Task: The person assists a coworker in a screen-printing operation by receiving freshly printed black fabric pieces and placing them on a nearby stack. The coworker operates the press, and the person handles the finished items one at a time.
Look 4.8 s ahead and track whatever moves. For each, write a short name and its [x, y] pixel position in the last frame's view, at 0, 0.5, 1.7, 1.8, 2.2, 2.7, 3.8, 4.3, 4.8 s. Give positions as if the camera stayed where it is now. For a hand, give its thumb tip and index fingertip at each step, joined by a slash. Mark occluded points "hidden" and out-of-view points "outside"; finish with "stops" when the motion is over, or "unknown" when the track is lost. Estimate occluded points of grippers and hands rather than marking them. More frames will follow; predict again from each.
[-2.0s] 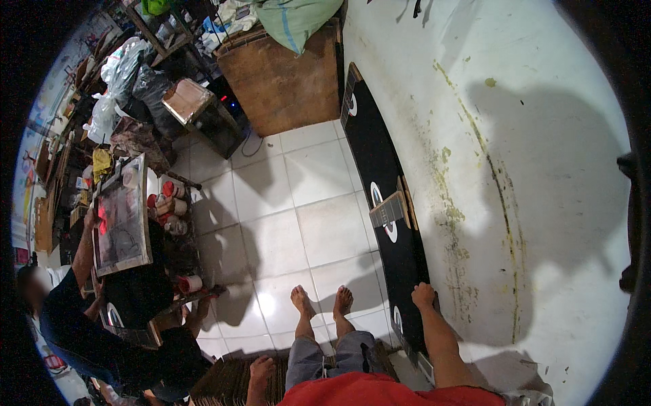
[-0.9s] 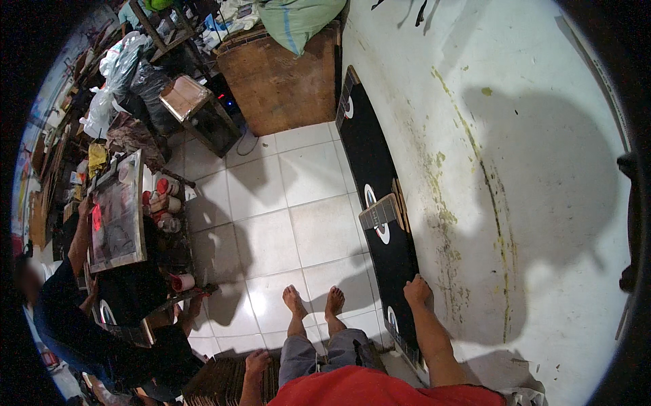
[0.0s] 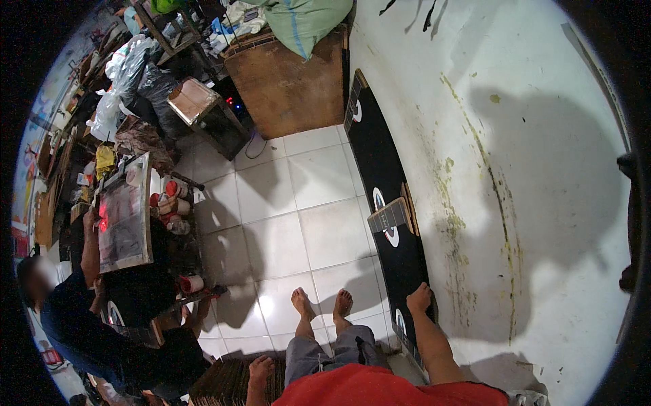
board with printed black fabric: [405, 274] [402, 278] [267, 169] [284, 161] [232, 218] [175, 265] [128, 259] stops
board with printed black fabric: [137, 284] [137, 284] [137, 284] [137, 284] [137, 284] [137, 284] [143, 195] [165, 286] [238, 210]
left hand: [269, 360]/[268, 357] [265, 358]/[262, 355] [226, 250]/[232, 251] [207, 245]/[220, 248] [176, 293]/[186, 301] [119, 328]/[121, 328] [167, 337]/[167, 335] [207, 363]/[203, 356] [262, 358]/[260, 342]
right hand: [413, 295]/[424, 285] [407, 296]/[412, 291] [365, 176]/[366, 165] [364, 162]/[364, 152] [308, 159]/[313, 164] [199, 195]/[205, 201] [160, 259]/[161, 257] [181, 271]/[179, 262] [275, 205]/[275, 195]

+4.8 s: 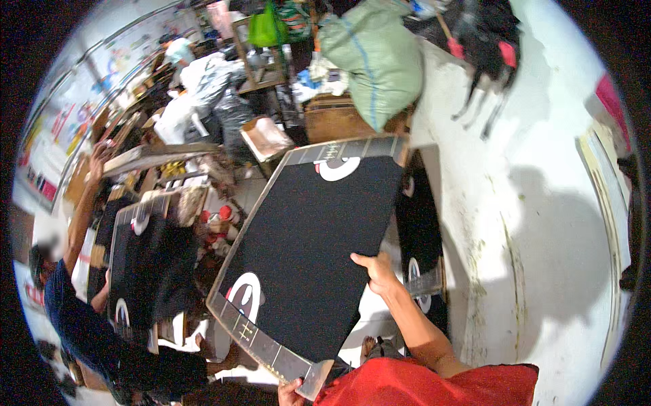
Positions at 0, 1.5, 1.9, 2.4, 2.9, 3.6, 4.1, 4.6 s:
board with printed black fabric: [310, 254] [425, 336] [426, 337] [431, 341] [428, 337] stops
left hand: [299, 380]/[297, 367] [297, 382]/[296, 381] [296, 384]/[294, 383] [296, 392]/[294, 386] [297, 391]/[295, 386] [296, 394]/[295, 393] [294, 392]/[293, 391] [296, 384]/[293, 382]
right hand: [352, 257]/[351, 249] [411, 361]/[415, 359] [418, 359]/[422, 358] [429, 358]/[432, 358] [432, 357]/[435, 357] stops

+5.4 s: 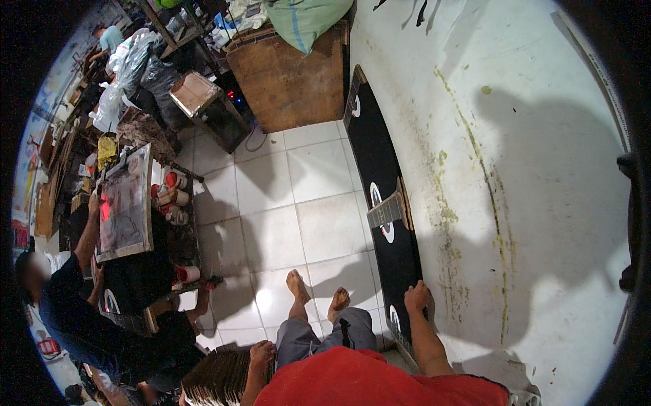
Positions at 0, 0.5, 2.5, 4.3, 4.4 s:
board with printed black fabric: [134, 272] [134, 272] [134, 272] [271, 170] [272, 168]
left hand: [270, 343]/[269, 341] [264, 327]/[266, 327] [189, 321]/[190, 326] [234, 283]/[245, 285] [243, 285]/[251, 290]
right hand: [412, 287]/[419, 285] [388, 281]/[395, 279] [294, 230]/[297, 230] [286, 148]/[289, 143] [290, 146]/[295, 141]

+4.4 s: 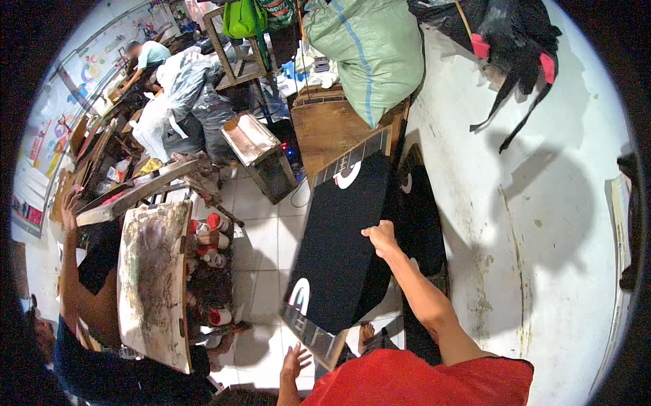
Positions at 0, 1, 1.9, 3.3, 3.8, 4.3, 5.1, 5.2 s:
board with printed black fabric: [341, 246] [411, 238] [412, 217] [414, 222] stops
left hand: [295, 344]/[297, 347] [298, 312]/[293, 313] [310, 334]/[306, 336] [285, 322]/[281, 323] [295, 333]/[293, 334] [282, 330]/[281, 330] [286, 342]/[287, 340] [291, 357]/[291, 355]
right hand: [365, 232]/[370, 228] [423, 240]/[427, 234] [419, 218]/[423, 215] [417, 268]/[424, 259] [427, 263]/[434, 255] [410, 282]/[418, 276] [397, 325]/[402, 320] [398, 326]/[403, 321]

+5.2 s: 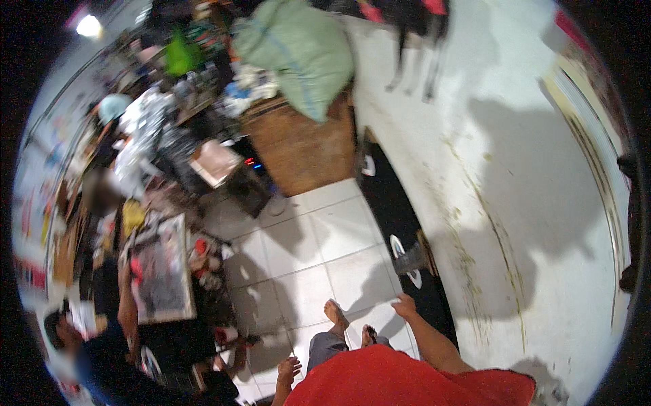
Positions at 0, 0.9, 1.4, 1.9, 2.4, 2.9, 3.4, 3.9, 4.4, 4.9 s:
board with printed black fabric: [175, 340] [175, 340] [159, 323] [184, 319] [266, 283] [355, 256] [401, 303] [427, 313] [433, 308] [433, 308]
left hand: [295, 358]/[296, 358] [241, 385]/[242, 383] [189, 396]/[192, 396] [192, 396]/[194, 390] [248, 379]/[250, 369] [308, 398]/[307, 401] [292, 377]/[291, 377] [300, 386]/[298, 387] [304, 382]/[302, 382] [305, 384]/[302, 384]
right hand: [393, 306]/[398, 300] [342, 314]/[343, 310] [177, 319]/[182, 317] [204, 313]/[201, 305] [310, 268]/[310, 258] [367, 271]/[372, 271] [406, 312]/[409, 310] [423, 332]/[427, 329] [434, 325]/[436, 325] [437, 326]/[440, 324]

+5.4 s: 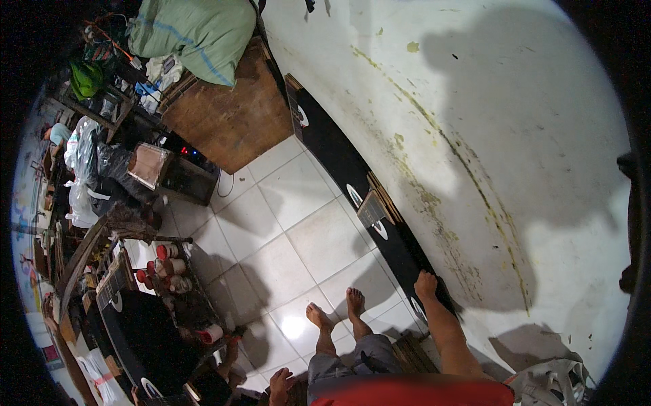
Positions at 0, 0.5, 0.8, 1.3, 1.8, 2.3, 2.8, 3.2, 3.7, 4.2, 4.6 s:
left hand: [286, 370]/[285, 369] [286, 369]/[287, 368] [287, 372]/[288, 372] [278, 372]/[279, 371] [277, 367]/[278, 365] [286, 377]/[287, 376] [279, 374]/[279, 372] [283, 375]/[284, 373] [289, 374]/[291, 373] [266, 375]/[269, 374] [240, 369]/[244, 367]
right hand: [421, 280]/[424, 276] [426, 275]/[429, 273] [427, 275]/[431, 272] [423, 278]/[427, 274] [421, 275]/[426, 269] [411, 291]/[417, 278] [418, 287]/[426, 270] [413, 287]/[419, 274] [399, 281]/[404, 271] [367, 265]/[372, 262] [317, 290]/[322, 279]

